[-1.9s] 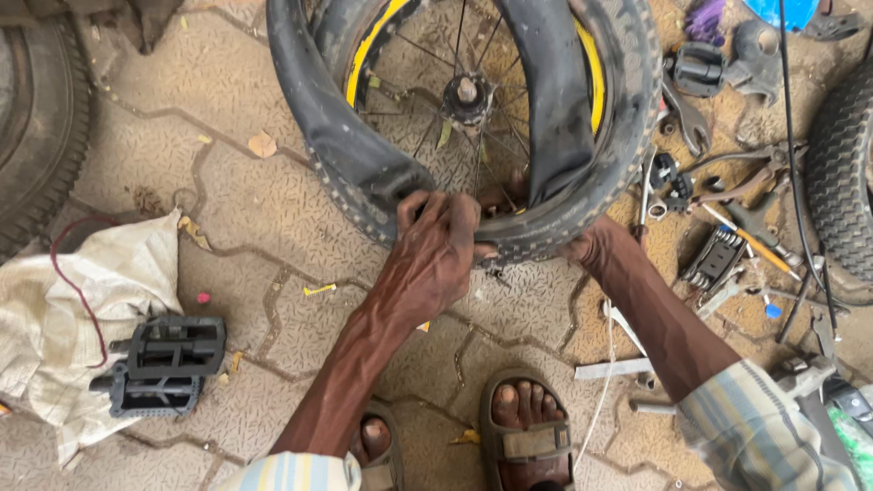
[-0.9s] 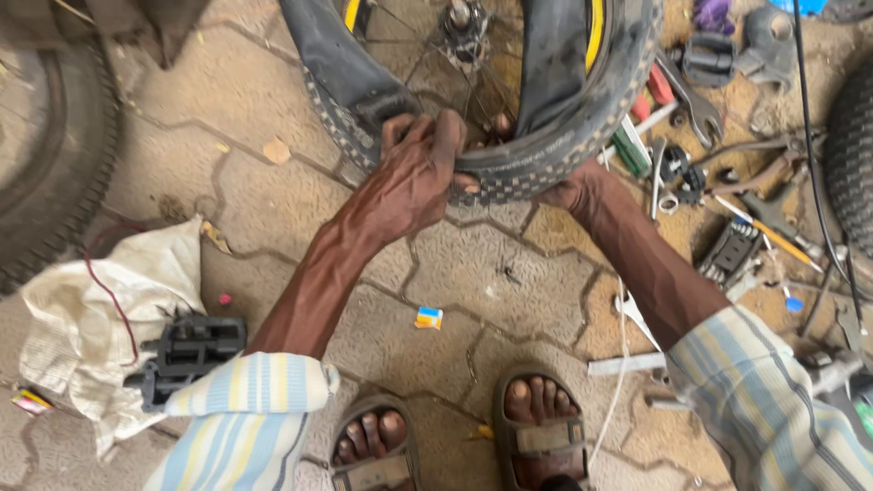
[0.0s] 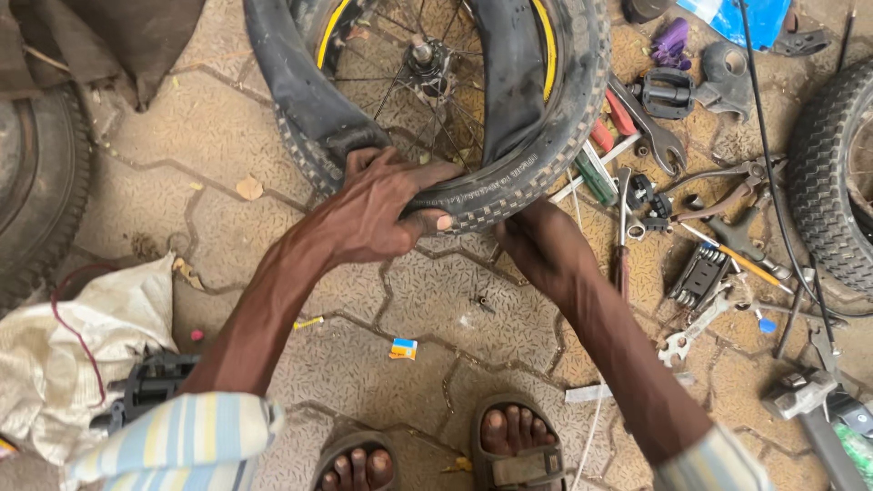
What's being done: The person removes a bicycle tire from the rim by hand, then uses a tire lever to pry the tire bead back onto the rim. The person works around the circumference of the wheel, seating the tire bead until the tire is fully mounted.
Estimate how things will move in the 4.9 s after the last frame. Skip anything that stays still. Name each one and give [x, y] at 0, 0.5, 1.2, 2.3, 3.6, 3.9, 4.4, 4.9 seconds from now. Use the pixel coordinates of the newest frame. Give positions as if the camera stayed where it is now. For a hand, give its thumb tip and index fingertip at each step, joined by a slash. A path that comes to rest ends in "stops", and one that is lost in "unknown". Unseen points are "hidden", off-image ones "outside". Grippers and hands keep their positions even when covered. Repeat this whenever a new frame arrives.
small bicycle wheel with yellow rim and knobby tire: [434, 61] [447, 71] [444, 72] [448, 80] [447, 87] [451, 85] stops
black rubber inner tube: [511, 65] [532, 77] [529, 62] [531, 65] [534, 82] [536, 80] stops
left hand: [421, 226]/[453, 173] [463, 246]/[454, 190] [463, 245]/[452, 191] [466, 227]/[440, 157] [446, 177]/[441, 177] [447, 183]/[441, 182] [363, 127]/[300, 114] [419, 148]/[398, 119]
right hand: [508, 201]/[495, 198] [484, 299]/[482, 290] [489, 176]/[490, 167] [473, 162]/[454, 163] [485, 166]/[479, 157] [485, 167]/[478, 157] [500, 162]/[491, 150] [477, 168]/[467, 167]

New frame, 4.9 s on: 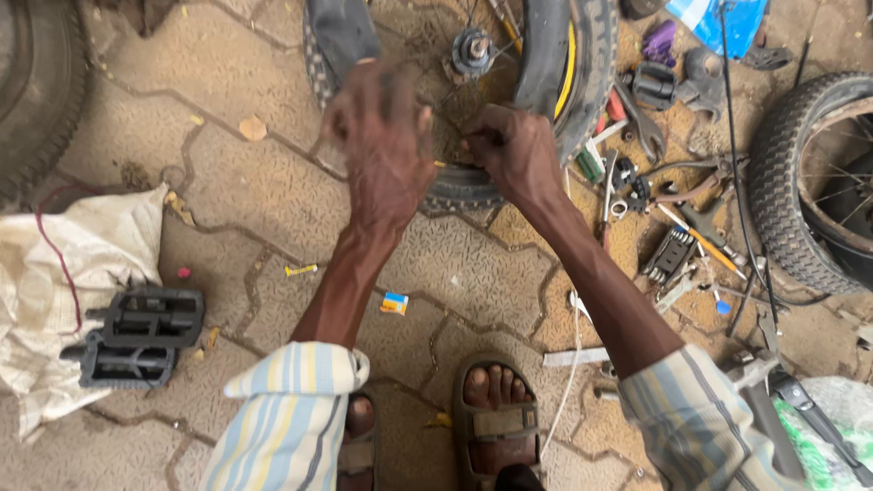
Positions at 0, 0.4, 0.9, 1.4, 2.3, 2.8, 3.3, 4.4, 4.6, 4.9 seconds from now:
small bicycle wheel with yellow rim and knobby tire: [464, 55] [465, 52] [462, 53] [462, 56] [461, 55] [464, 52] [463, 51] [464, 46] [459, 45] [454, 39]
left hand: [426, 107]/[409, 74] [441, 168]/[441, 106] [440, 165]/[438, 103] [447, 162]/[433, 95] [441, 163]/[431, 96] [458, 130]/[447, 136] [446, 153]/[448, 137] [450, 128]/[446, 135] [448, 140]/[453, 139] [455, 141]/[451, 141]
right hand: [477, 135]/[468, 133] [473, 143]/[458, 137] [484, 140]/[485, 111] [487, 139]/[488, 116] [485, 146]/[481, 117] [498, 129]/[486, 118] [492, 131]/[487, 117] [491, 129]/[484, 118] [514, 110]/[503, 100] outside

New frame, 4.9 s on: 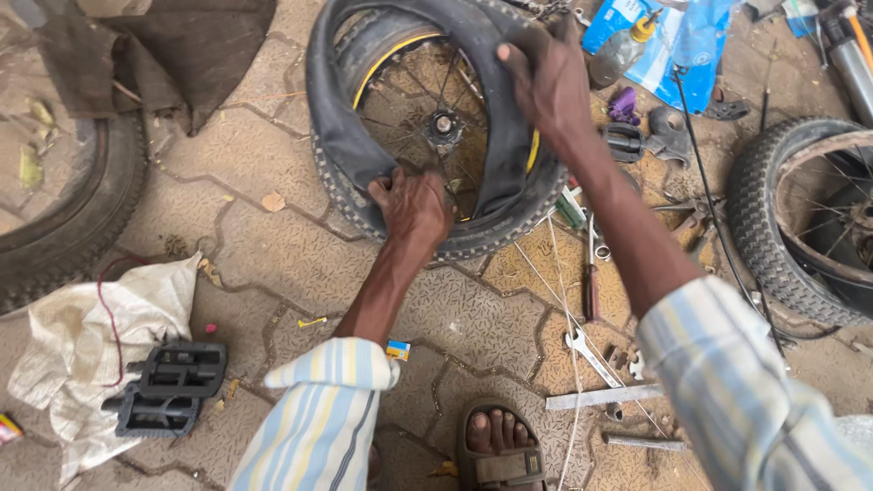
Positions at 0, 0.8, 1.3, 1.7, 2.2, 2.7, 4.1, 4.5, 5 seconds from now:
black rubber inner tube: [507, 116] [552, 123] [563, 109] [561, 111] [564, 108] [555, 111] [571, 113] [562, 106] [554, 115]
left hand: [448, 202]/[444, 202] [439, 188]/[448, 190] [429, 181]/[436, 190] [424, 175]/[416, 147] [426, 176]/[424, 165] [472, 228]/[464, 207] [444, 254]/[450, 203] [443, 260]/[439, 229] [433, 258]/[431, 250]
right hand: [500, 45]/[516, 36] [535, 80]/[561, 61] [552, 112]/[574, 105] [549, 125]/[569, 121] [550, 124]/[570, 125] [559, 83]/[567, 97] [509, 242]/[480, 212] [513, 257]/[483, 208] [501, 256]/[487, 227]

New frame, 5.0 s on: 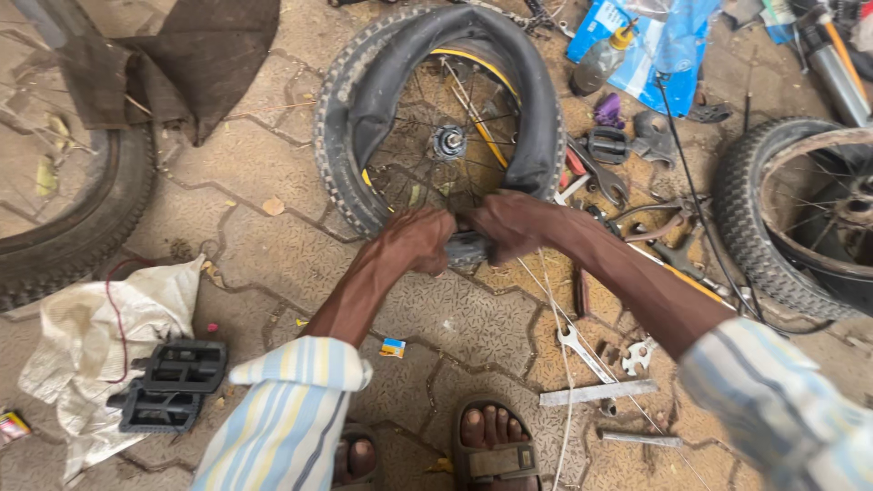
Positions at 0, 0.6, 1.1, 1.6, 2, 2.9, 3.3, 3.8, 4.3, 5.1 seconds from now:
black rubber inner tube: [540, 120] [541, 118] [545, 128] [540, 118] [546, 129] [545, 133] [537, 138] [539, 139] [528, 139] [526, 140]
left hand: [428, 260]/[426, 252] [402, 232]/[419, 198] [429, 252]/[443, 230] [428, 230]/[435, 219] [429, 204]/[425, 207] [422, 273]/[424, 209] [412, 278]/[418, 242] [393, 253]/[395, 243] [443, 259]/[451, 220] [435, 255]/[451, 213]
right hand: [494, 257]/[480, 230] [547, 105]/[563, 101] [569, 122]/[567, 118] [526, 197]/[528, 188] [494, 219]/[473, 195] [492, 261]/[466, 224] [476, 279]/[455, 244] [449, 267]/[440, 230] [518, 240]/[487, 226] [496, 259]/[480, 223]

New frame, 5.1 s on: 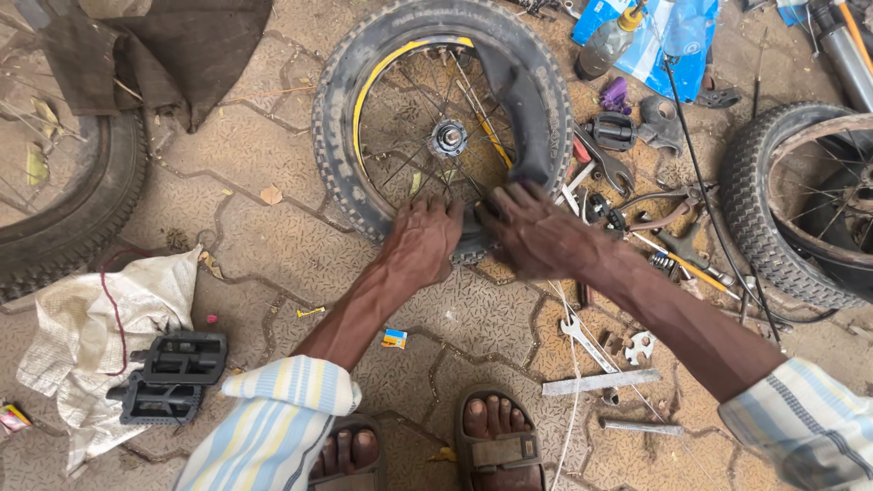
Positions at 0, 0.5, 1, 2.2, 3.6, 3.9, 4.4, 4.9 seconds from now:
black rubber inner tube: [531, 125] [525, 124] [513, 129] [508, 164] hidden hidden hidden hidden
left hand: [436, 244]/[453, 201] [436, 260]/[440, 245] [425, 274]/[425, 250] [455, 276]/[456, 208] [423, 270]/[437, 244] [422, 278]/[425, 252] [414, 278]/[410, 257] [428, 280]/[439, 231]
right hand: [498, 248]/[482, 211] [498, 265]/[474, 220] [485, 263]/[465, 226] [507, 192]/[492, 178] [486, 266]/[471, 229] [472, 272]/[463, 246] [454, 280]/[450, 244] [481, 286]/[455, 233]

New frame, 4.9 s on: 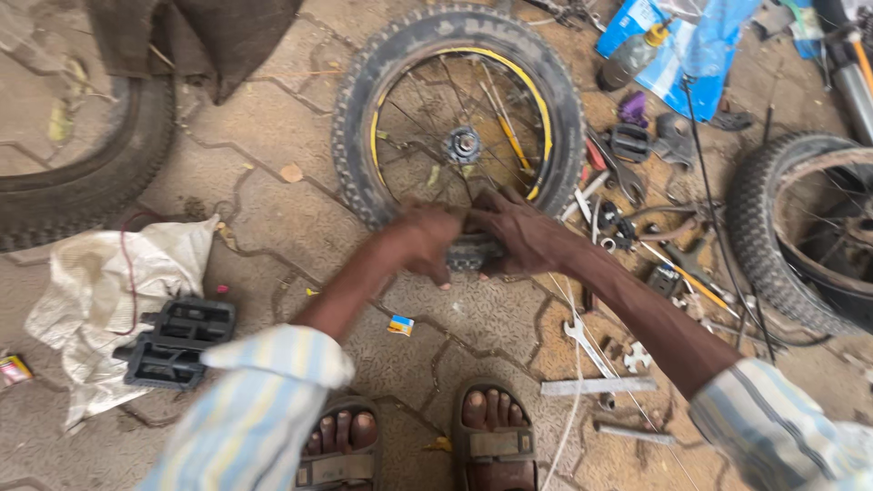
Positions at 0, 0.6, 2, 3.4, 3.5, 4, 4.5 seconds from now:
flat screwdriver with dark red handle: [591, 259] [591, 259] [591, 259] [602, 256] [625, 258] [491, 228] [468, 210]
left hand: [437, 272]/[451, 225] [434, 258]/[442, 249] [405, 195]/[389, 190] [398, 183]/[371, 173] [397, 186]/[364, 186] [403, 201]/[383, 189] [405, 198]/[378, 187]
right hand: [489, 282]/[468, 228] [481, 273]/[470, 239] [421, 241]/[416, 209] [595, 275]/[598, 268] [607, 275]/[604, 266] [492, 253]/[490, 252] [489, 231]/[475, 239]

